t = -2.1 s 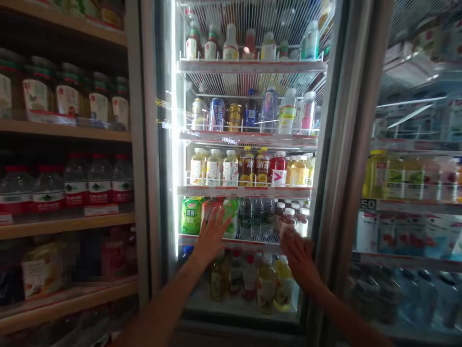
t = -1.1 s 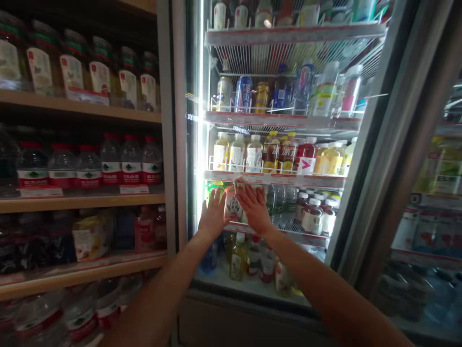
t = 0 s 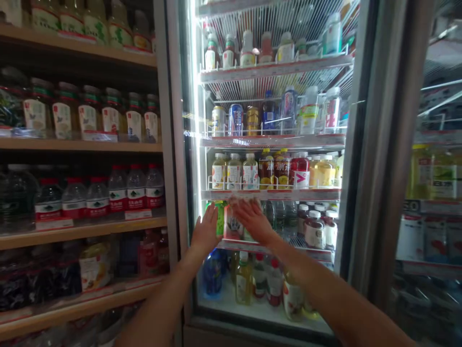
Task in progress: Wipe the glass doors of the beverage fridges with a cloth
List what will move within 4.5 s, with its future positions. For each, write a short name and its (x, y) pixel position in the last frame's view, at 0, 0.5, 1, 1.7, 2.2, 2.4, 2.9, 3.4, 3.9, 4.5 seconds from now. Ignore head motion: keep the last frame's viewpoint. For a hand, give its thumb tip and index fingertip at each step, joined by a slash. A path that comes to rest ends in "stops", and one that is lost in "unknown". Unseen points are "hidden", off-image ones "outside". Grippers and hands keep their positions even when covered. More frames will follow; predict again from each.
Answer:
small beige cleaning cloth: (236, 204) (269, 209) (328, 181) (340, 154) (301, 148) (306, 147) (234, 140) (243, 141) (275, 161) (272, 170)
left hand: (219, 233)/(218, 208) (223, 224)/(221, 202) (249, 204)/(243, 181) (252, 188)/(241, 165) (272, 170)/(272, 148) (311, 160)/(307, 141) (245, 148)/(240, 132) (249, 147)/(244, 135) (269, 169)/(269, 154) (268, 181)/(270, 166)
right hand: (245, 222)/(232, 215) (280, 218)/(266, 211) (313, 196)/(316, 180) (312, 168)/(316, 150) (296, 155)/(296, 137) (322, 148)/(321, 129) (324, 166)/(330, 147) (324, 167)/(327, 151) stops

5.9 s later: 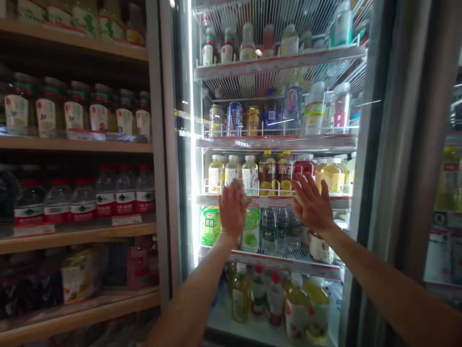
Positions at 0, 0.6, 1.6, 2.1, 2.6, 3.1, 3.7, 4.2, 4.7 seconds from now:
small beige cleaning cloth: (238, 194) (242, 208) (207, 161) (355, 160) (321, 119) (226, 107) (250, 117) (223, 118) (227, 123)
left hand: (241, 204)/(236, 188) (245, 219)/(243, 204) (227, 164)/(213, 152) (351, 167)/(360, 147) (319, 130)/(321, 111) (240, 114)/(227, 100) (257, 127)/(248, 110) (237, 124)/(224, 111) (242, 132)/(236, 116)
right hand: (292, 198)/(291, 178) (293, 197)/(291, 178) (325, 191)/(334, 168) (381, 169)/(404, 138) (333, 138)/(342, 113) (326, 142)/(337, 116) (327, 142)/(335, 119) stops

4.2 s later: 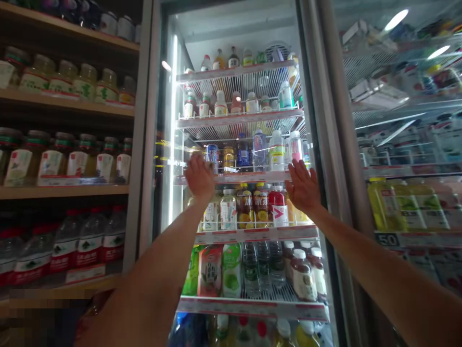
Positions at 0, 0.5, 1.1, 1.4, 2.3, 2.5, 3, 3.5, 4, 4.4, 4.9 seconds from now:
small beige cleaning cloth: (199, 163) (202, 167) (233, 178) (217, 176) (257, 198) (190, 195) (221, 202) (250, 229) (244, 240) (173, 247) (191, 270)
left hand: (211, 168)/(201, 157) (215, 174)/(210, 161) (244, 183)/(244, 168) (222, 184)/(223, 170) (252, 208)/(259, 195) (201, 199)/(198, 187) (221, 211)/(223, 197) (247, 240)/(254, 227) (240, 247)/(246, 233) (187, 251)/(180, 237) (198, 281)/(196, 265)
right hand: (286, 181)/(288, 163) (287, 181)/(288, 164) (287, 181)/(288, 165) (288, 181)/(288, 164) (276, 199)/(276, 181) (276, 199)/(275, 181) (277, 199)/(276, 181) (276, 198)/(276, 181) (264, 247)/(259, 229) stops

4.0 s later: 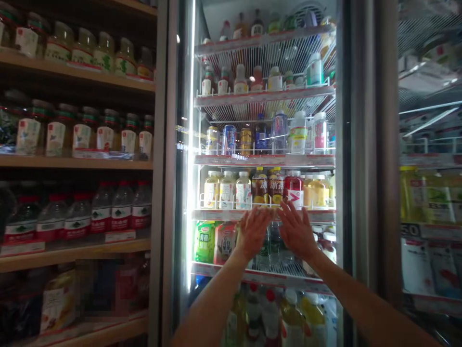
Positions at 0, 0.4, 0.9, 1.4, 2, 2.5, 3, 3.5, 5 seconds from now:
small beige cleaning cloth: (261, 217) (196, 218) (211, 239) (250, 234) (240, 208) (261, 206) (260, 202) (214, 194) (251, 184)
left hand: (257, 223)/(264, 211) (208, 223)/(201, 210) (217, 249)/(215, 235) (244, 243)/(252, 233) (240, 217)/(244, 205) (257, 215)/(264, 203) (256, 209)/(260, 197) (223, 199)/(218, 186) (253, 198)/(253, 181)

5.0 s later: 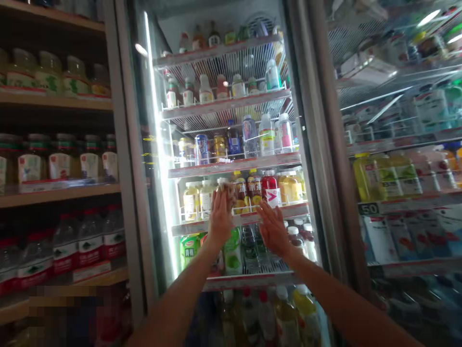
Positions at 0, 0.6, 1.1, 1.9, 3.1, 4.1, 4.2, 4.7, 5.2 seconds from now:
small beige cleaning cloth: (225, 193) (232, 198) (243, 205) (271, 231) (261, 264) (249, 223) (251, 226) (265, 203) (254, 192)
left hand: (229, 206)/(227, 189) (221, 226)/(201, 200) (221, 225)/(204, 202) (226, 250)/(211, 225) (224, 257)/(212, 235) (223, 256)/(212, 235) (222, 256)/(212, 235) (220, 243)/(212, 225) (220, 221)/(204, 199)
right hand: (259, 224)/(255, 206) (231, 209)/(227, 196) (240, 220)/(235, 206) (272, 247)/(265, 233) (272, 280)/(259, 271) (255, 240)/(246, 224) (257, 240)/(248, 225) (265, 218)/(259, 202) (261, 205)/(257, 189)

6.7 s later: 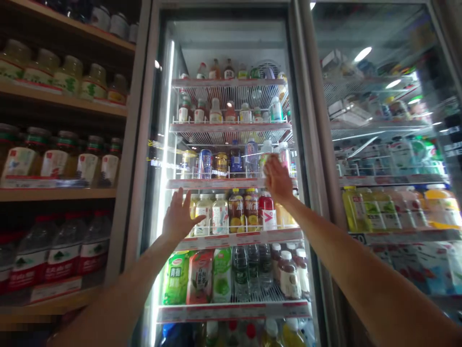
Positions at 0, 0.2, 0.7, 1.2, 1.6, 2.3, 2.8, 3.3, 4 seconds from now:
small beige cleaning cloth: (270, 164) (282, 157) (279, 165) (257, 178) (240, 187) (235, 194) (239, 190) (245, 188) (242, 193)
left hand: (203, 214)/(188, 191) (203, 214)/(189, 192) (203, 214)/(189, 192) (206, 215)/(199, 191) (207, 216)/(199, 191) (205, 220)/(199, 193) (210, 221)/(199, 193) (210, 221)/(199, 194) (209, 220)/(199, 197)
right hand: (267, 177)/(264, 165) (272, 164)/(274, 153) (270, 175)/(270, 162) (256, 191)/(251, 179) (243, 198)/(236, 185) (241, 206)/(233, 194) (241, 205)/(234, 192) (244, 204)/(238, 189) (245, 207)/(239, 193)

